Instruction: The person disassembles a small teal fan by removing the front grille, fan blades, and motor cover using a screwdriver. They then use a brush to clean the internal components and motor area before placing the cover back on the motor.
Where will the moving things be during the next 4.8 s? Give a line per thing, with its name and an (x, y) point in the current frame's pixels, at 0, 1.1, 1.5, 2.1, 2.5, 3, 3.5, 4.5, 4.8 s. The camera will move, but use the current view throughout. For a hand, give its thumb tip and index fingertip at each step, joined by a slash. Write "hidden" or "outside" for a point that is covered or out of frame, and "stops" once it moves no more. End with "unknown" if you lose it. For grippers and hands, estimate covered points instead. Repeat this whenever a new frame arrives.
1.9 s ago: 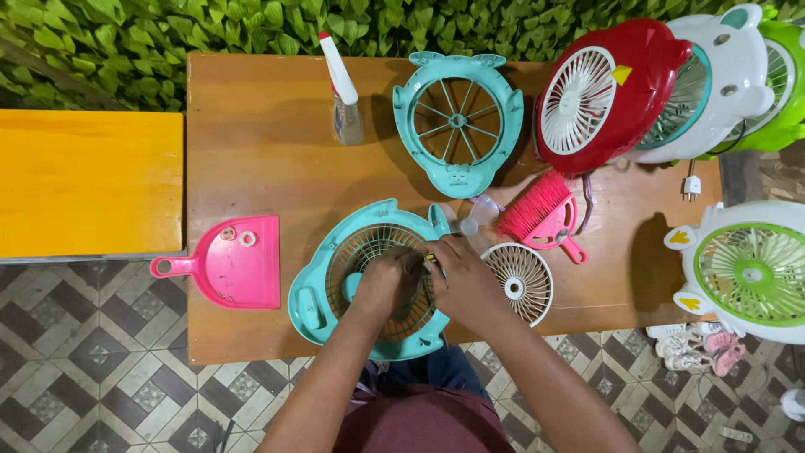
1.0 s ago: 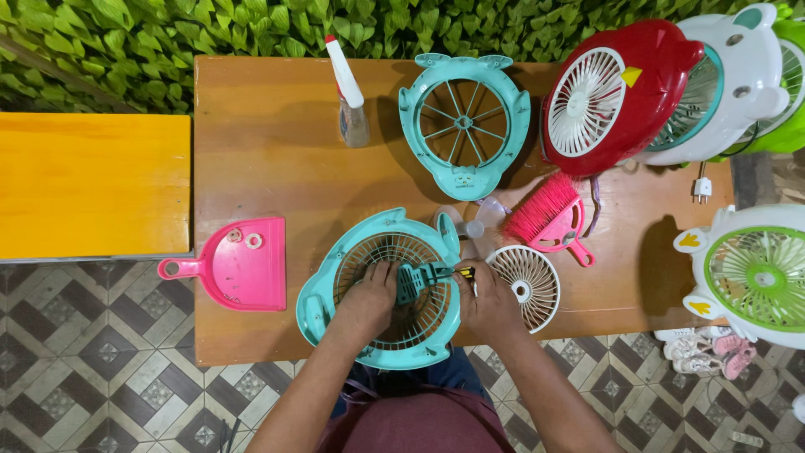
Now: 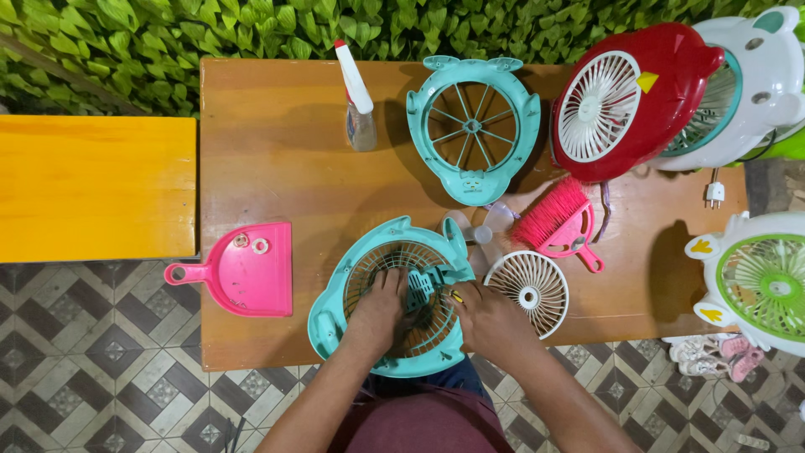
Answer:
teal fan rear housing with motor: (392, 296) (401, 310) (402, 311) (399, 312) (400, 308) (396, 297) stops
yellow and black screwdriver: (454, 296) (488, 346) (475, 344) (458, 336) (449, 319) hidden hidden hidden hidden
left hand: (413, 317)/(402, 268) (417, 316)/(397, 277) (419, 316)/(397, 277) (420, 315)/(398, 276) (420, 316)/(401, 274) (421, 307)/(398, 266) (420, 309)/(398, 264) (436, 295)/(448, 276) (435, 294)/(437, 289)
right hand: (453, 311)/(461, 304) (481, 350)/(488, 335) (468, 345)/(475, 332) (455, 339)/(463, 327) (444, 330)/(458, 314) (454, 297)/(463, 288) (453, 295)/(449, 282) (461, 301)/(458, 286) (459, 299)/(459, 287)

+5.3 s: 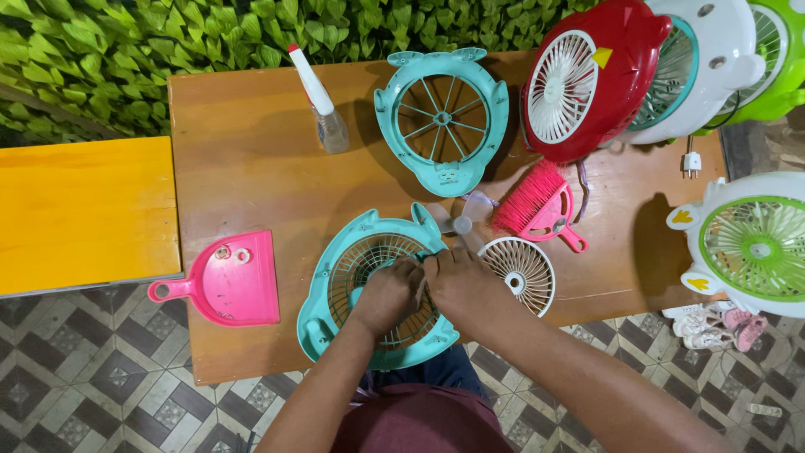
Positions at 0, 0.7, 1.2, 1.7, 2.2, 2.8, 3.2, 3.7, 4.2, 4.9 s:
right hand: (452, 298)/(442, 272) (426, 283)/(433, 267) (422, 289)/(447, 273) (419, 287)/(447, 272) (420, 292)/(445, 281) (428, 285)/(432, 273) (425, 283)/(426, 268) (418, 284)/(433, 269) (422, 281)/(438, 261) (417, 272)/(423, 256)

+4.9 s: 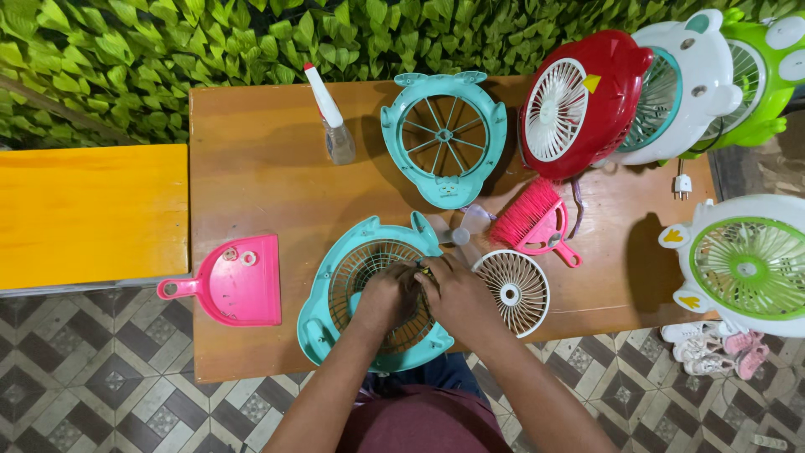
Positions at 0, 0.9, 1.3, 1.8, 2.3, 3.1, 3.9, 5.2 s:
teal fan rear housing with motor: (380, 296) (387, 302) (380, 305) (394, 302) (403, 297) stops
yellow and black screwdriver: (424, 269) (504, 270) (437, 300) (475, 304) (409, 310) (399, 310) hidden hidden
left hand: (412, 285)/(416, 272) (265, 318)/(296, 278) (335, 320)/(286, 294) (348, 338)/(320, 322) (356, 333)/(326, 310) (358, 331)/(329, 310) (358, 330)/(329, 309) (372, 308)/(373, 306)
right hand: (418, 276)/(424, 261) (522, 233)/(502, 248) (427, 306)/(441, 297) (463, 307)/(468, 307) (399, 312)/(406, 306) (389, 313)/(414, 312) (383, 321)/(402, 324) (370, 308)/(396, 303)

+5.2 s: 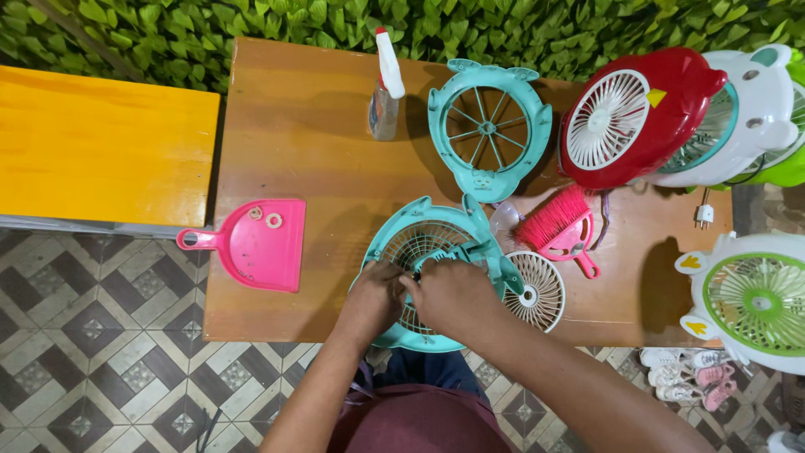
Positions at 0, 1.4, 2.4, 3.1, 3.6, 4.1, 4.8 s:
left hand: (404, 287)/(404, 285) (404, 292)/(408, 279) (404, 289)/(404, 279) (409, 284)/(415, 272) (389, 302)/(401, 278) stops
right hand: (408, 286)/(433, 284) (423, 300)/(414, 276) (418, 298)/(415, 283) (431, 295)/(430, 280) (432, 296)/(444, 298) (430, 296)/(444, 298) (417, 309)/(440, 315)

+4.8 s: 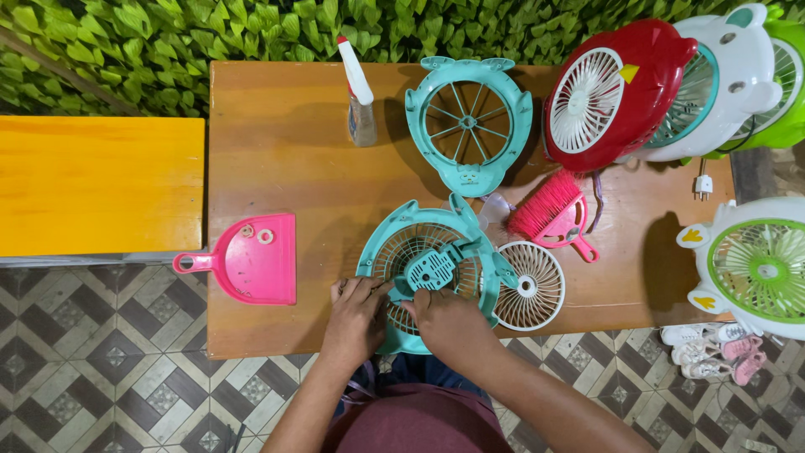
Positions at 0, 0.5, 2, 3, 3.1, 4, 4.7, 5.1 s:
yellow and black screwdriver: hidden hidden hidden hidden hidden (505, 276) (529, 283) (517, 286)
left hand: (382, 310)/(392, 283) (383, 318)/(396, 292) (394, 309)/(393, 308) (397, 311)/(397, 295) (390, 305)/(398, 287) (405, 298)/(406, 286) (401, 296)/(406, 277) (397, 297)/(398, 279)
right hand: (405, 309)/(429, 312) (399, 329)/(397, 317) (408, 320)/(409, 308) (403, 307)/(405, 293) (411, 303)/(413, 291) (520, 271)/(512, 267) (554, 279)/(549, 274) (540, 280)/(535, 277)

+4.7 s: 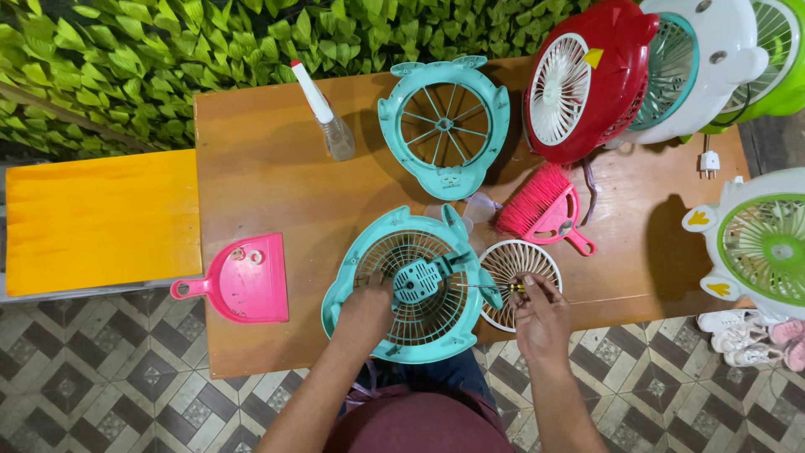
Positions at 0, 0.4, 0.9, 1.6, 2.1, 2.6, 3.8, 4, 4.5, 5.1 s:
yellow and black screwdriver: (506, 287) (491, 291) (477, 294) (404, 284) (394, 283) (391, 286) (450, 285) stops
left hand: (379, 308)/(384, 288) (378, 308)/(378, 290) (382, 303)/(381, 290) (344, 296)/(357, 314) (343, 299)/(358, 311) (358, 302)/(367, 309) (378, 303)/(379, 292) stops
right hand: (530, 281)/(526, 276) (514, 283)/(509, 280) (498, 286)/(489, 283) (390, 285)/(397, 276) (382, 286)/(389, 279) (381, 294)/(382, 285) (462, 283)/(462, 279) stops

